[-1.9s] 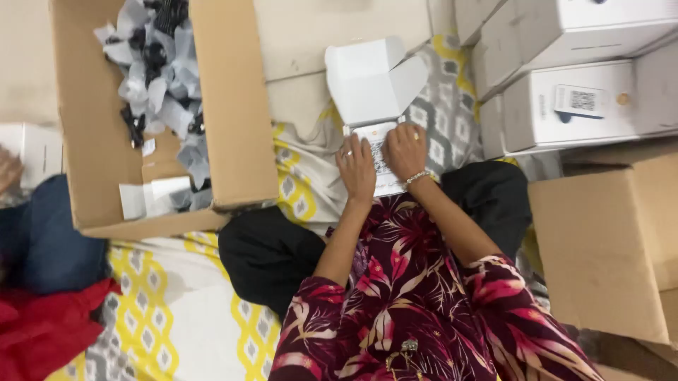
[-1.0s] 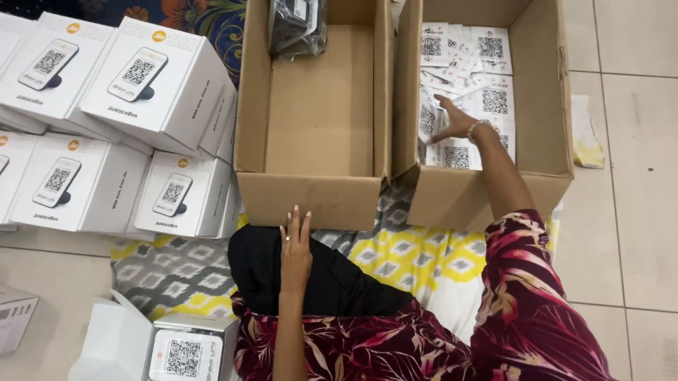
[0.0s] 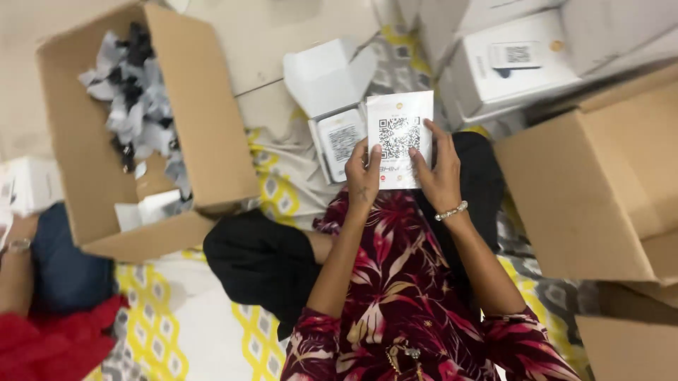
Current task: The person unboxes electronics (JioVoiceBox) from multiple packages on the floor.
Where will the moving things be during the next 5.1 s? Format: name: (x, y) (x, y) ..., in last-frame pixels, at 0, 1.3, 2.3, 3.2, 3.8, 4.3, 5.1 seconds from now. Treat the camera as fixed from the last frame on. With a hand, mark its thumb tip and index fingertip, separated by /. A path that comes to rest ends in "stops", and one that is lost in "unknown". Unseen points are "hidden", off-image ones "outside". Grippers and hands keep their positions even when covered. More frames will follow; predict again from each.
white JioVoiceBox box: (339, 132) (354, 136) (353, 144) (342, 155) (353, 161) (334, 167) (337, 143)
QR code card: (400, 140) (358, 150) (360, 162) hidden hidden hidden hidden
left hand: (379, 146)/(377, 138) (355, 153)/(292, 142) (341, 152)/(333, 151) (330, 180)/(310, 163) (339, 168)/(330, 158) (305, 137)/(320, 137) (323, 151)/(310, 126)
right hand: (412, 151)/(428, 122) (385, 121)/(397, 105) (376, 142)/(375, 124) (352, 147)/(354, 142) (365, 161)/(384, 139) (357, 126)/(366, 130) (361, 151)/(370, 112)

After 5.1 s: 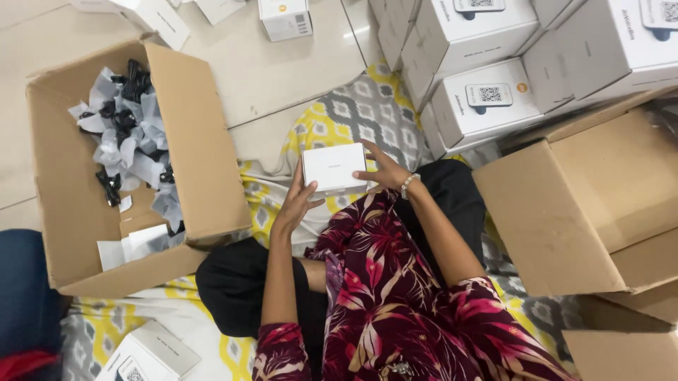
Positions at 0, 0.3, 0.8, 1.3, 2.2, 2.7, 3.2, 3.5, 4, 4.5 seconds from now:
white JioVoiceBox box: (335, 169) (344, 210) (402, 190) (530, 107) (518, 100) (526, 102) (501, 119) stops
white JioVoiceBox box: (146, 358) (146, 358) (146, 358) (146, 358) (146, 358) (146, 358) (146, 358) (146, 358) (132, 363) (144, 367)
left hand: (317, 177)/(301, 154) (310, 211)/(315, 203) (360, 207)/(347, 181) (427, 88)/(410, 82) (429, 66)/(436, 81) (434, 69)/(428, 90) (432, 141)/(410, 135) (264, 208)/(235, 199) (116, 359)/(108, 375) outside
right hand: (354, 177)/(360, 140) (380, 197)/(371, 197) (410, 226)/(419, 188) (501, 135)/(527, 142) (670, 115)/(654, 87) (672, 119)/(655, 91) (620, 159)/(631, 148) (329, 226)/(340, 200) (210, 331)/(211, 311) (173, 357)/(167, 324)

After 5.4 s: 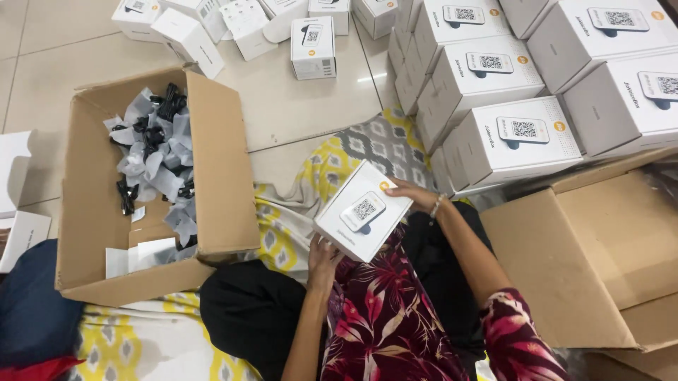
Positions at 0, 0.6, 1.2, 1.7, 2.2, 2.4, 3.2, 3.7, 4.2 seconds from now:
white JioVoiceBox box: (363, 212) (346, 220) (351, 217) (349, 203) (351, 212) (340, 203) stops
left hand: (325, 244)/(319, 226) (332, 243)/(327, 243) (348, 247)/(350, 218) (357, 245)/(355, 233) (369, 259)/(358, 243) (374, 257)/(358, 232) (586, 291)/(587, 258) (580, 304)/(578, 269) (541, 300)/(556, 273)
right hand: (389, 187)/(388, 179) (359, 273)/(329, 229) (366, 208)/(363, 197) (361, 162)/(364, 149) (356, 224)/(345, 209) (358, 227)/(348, 216) outside outside outside

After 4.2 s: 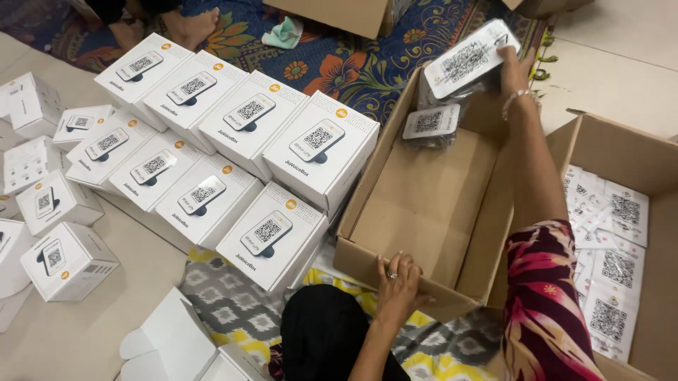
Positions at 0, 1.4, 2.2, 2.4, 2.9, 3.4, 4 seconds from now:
plastic-wrapped QR speaker device: (469, 61) outside outside outside outside outside outside
left hand: (431, 300)/(418, 273) outside outside outside outside outside outside
right hand: (501, 55)/(537, 49) outside outside outside (226, 380)/(250, 374) outside (280, 377)/(269, 354)

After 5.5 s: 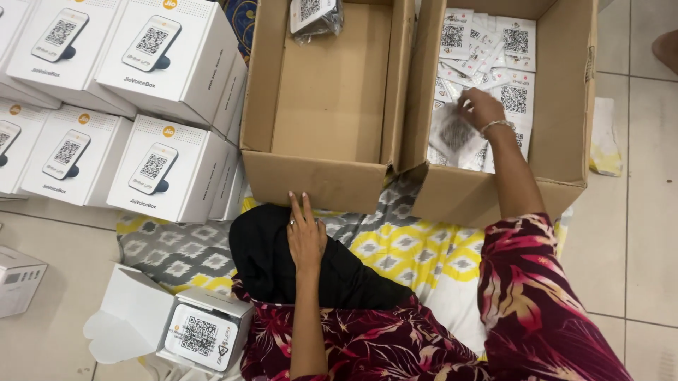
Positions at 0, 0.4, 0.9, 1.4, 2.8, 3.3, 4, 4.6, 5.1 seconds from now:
white JioVoiceBox box: (196, 328) (196, 328) (196, 328) (196, 328) (198, 309) (216, 286) (186, 324) (201, 317) (194, 326)
QR code card: (456, 132) (432, 101) (196, 274) (204, 317) (224, 317) (243, 292) (212, 331) hidden hidden
left hand: (318, 220)/(301, 194) (313, 219)/(297, 200) (207, 291)/(190, 290) (189, 321)/(167, 326) (199, 324)/(188, 329) (218, 309)/(207, 312) (224, 324)/(211, 338) (265, 338)/(282, 344) (190, 367)/(173, 360)
right hand: (457, 110)/(462, 105) (474, 94)/(478, 100) (242, 251)/(248, 240) (206, 320)/(183, 285) (190, 293)/(186, 287) (149, 281)/(143, 274) (131, 335)/(140, 322) (223, 308)/(205, 318) (221, 337)/(173, 310)

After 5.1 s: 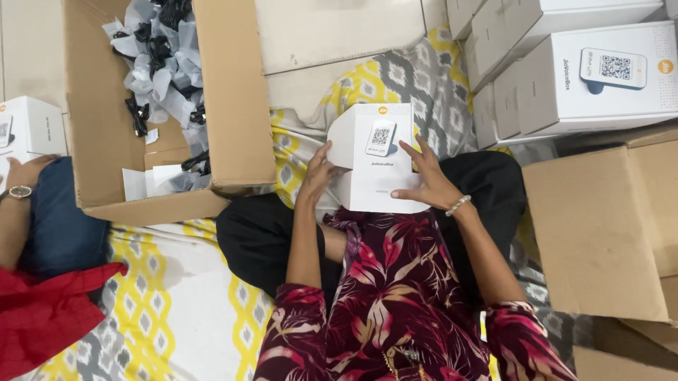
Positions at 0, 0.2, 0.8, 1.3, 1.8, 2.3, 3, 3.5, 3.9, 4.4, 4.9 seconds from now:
white JioVoiceBox box: (381, 159) (387, 153) (392, 134) (391, 140) (387, 140) (390, 138) (393, 154) (388, 160) (376, 164) (399, 131) (398, 141)
QR code card: hidden hidden (388, 150) (388, 164) (387, 168) hidden hidden hidden hidden hidden hidden
left hand: (334, 163)/(330, 143) (333, 166)/(328, 138) (362, 130)/(355, 137) (360, 147)/(355, 137) (359, 150)/(356, 144) (364, 150)/(362, 141) (370, 138)/(360, 126) (367, 158)/(359, 144) (347, 165)/(351, 156) (372, 116)/(366, 110) (384, 149)/(365, 123)
right hand: (394, 194)/(406, 140) (446, 142)/(424, 122) (465, 108)/(438, 101) (444, 126)/(435, 107) (431, 92)/(414, 106) (417, 92)/(412, 107) (400, 135)/(409, 110) (411, 152)/(422, 133) (394, 166)/(396, 140) (423, 87)/(421, 92) (429, 108)/(425, 107)

